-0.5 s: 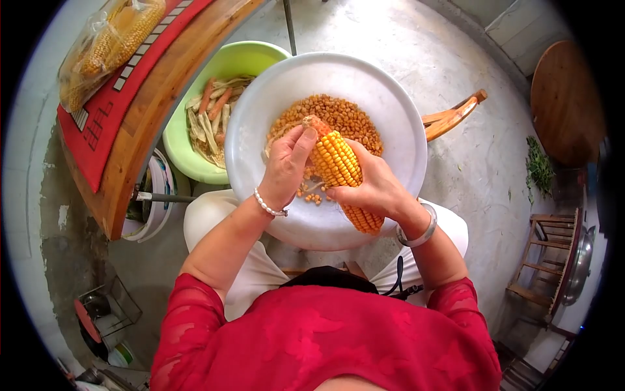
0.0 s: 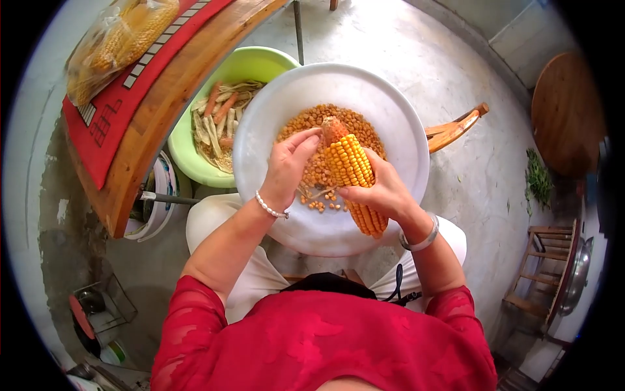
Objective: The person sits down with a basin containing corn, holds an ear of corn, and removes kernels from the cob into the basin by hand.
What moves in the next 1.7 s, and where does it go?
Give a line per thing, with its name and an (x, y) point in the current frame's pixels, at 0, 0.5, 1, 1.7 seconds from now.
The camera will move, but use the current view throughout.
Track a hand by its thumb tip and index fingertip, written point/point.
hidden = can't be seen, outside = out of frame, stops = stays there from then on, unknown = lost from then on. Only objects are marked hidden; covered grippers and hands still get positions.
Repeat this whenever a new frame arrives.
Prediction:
left hand: (313, 136)/(323, 131) (328, 150)/(335, 139) (325, 146)/(334, 142) (324, 142)/(337, 139)

